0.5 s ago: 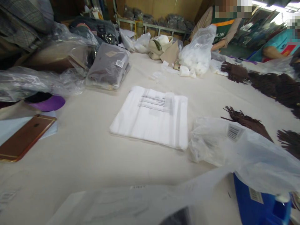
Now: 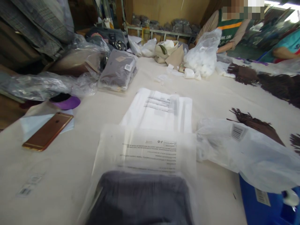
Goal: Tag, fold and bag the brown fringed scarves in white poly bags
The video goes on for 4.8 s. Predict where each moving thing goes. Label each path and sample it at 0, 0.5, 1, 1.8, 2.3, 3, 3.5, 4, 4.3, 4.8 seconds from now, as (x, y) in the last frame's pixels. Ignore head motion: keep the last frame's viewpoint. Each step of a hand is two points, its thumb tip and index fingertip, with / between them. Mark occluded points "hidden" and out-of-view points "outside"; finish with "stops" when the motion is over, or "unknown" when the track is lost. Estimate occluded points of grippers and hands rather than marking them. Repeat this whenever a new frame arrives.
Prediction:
translucent printed poly bag: hidden (146, 163) (143, 164) (144, 160) (142, 155) (146, 157) (143, 164) (146, 172) (148, 166) (145, 167)
folded dark brown fringed item: hidden (146, 180) (142, 184) (143, 184) (145, 179) (143, 183) (143, 187) (147, 191) (150, 181) (148, 184)

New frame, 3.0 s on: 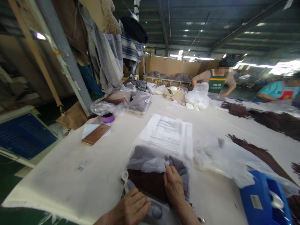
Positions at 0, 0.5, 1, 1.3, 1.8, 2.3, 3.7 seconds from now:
translucent printed poly bag: (158, 156) (158, 155) (161, 158) (161, 158) (160, 159) (158, 160) (140, 160)
folded dark brown fringed item: (156, 177) (157, 176) (159, 177) (160, 178) (158, 177) (158, 175) (143, 157)
left hand: (145, 211)/(150, 207) (138, 177)/(141, 167) (133, 163)/(135, 165) (130, 167)/(133, 167) (121, 164)/(123, 165) (119, 168)/(122, 167) (153, 189)/(162, 183)
right hand: (168, 173)/(164, 165) (167, 174)/(163, 164) (149, 185)/(143, 174) (143, 172)/(146, 161) (145, 172)/(145, 161) (146, 188)/(140, 172) (175, 177)/(170, 170)

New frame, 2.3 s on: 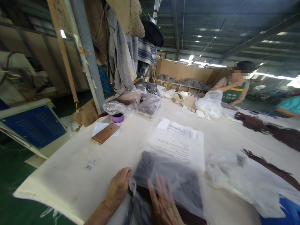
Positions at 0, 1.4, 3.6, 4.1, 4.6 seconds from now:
translucent printed poly bag: (170, 170) (150, 167) (156, 174) (157, 170) (155, 166)
folded dark brown fringed item: (169, 187) (154, 164) (159, 164) (158, 162) (156, 161)
left hand: (129, 173)/(131, 172) (164, 203)/(174, 198) unknown
right hand: (155, 199)/(150, 181) (187, 193)/(183, 183) (185, 206)/(184, 191) (151, 172)/(149, 162) (162, 168)/(152, 157)

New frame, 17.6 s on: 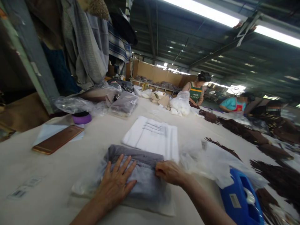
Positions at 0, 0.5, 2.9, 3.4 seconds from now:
translucent printed poly bag: (129, 178) (128, 177) (130, 180) (122, 179)
folded dark brown fringed item: (134, 176) (132, 174) (130, 180) (122, 179)
left hand: (132, 179)/(136, 164) (133, 179)/(136, 163) (98, 174)/(105, 166) (96, 175)/(100, 158)
right hand: (158, 174)/(158, 177) (152, 179)/(154, 170) (133, 183)/(137, 190) (110, 163)/(109, 165)

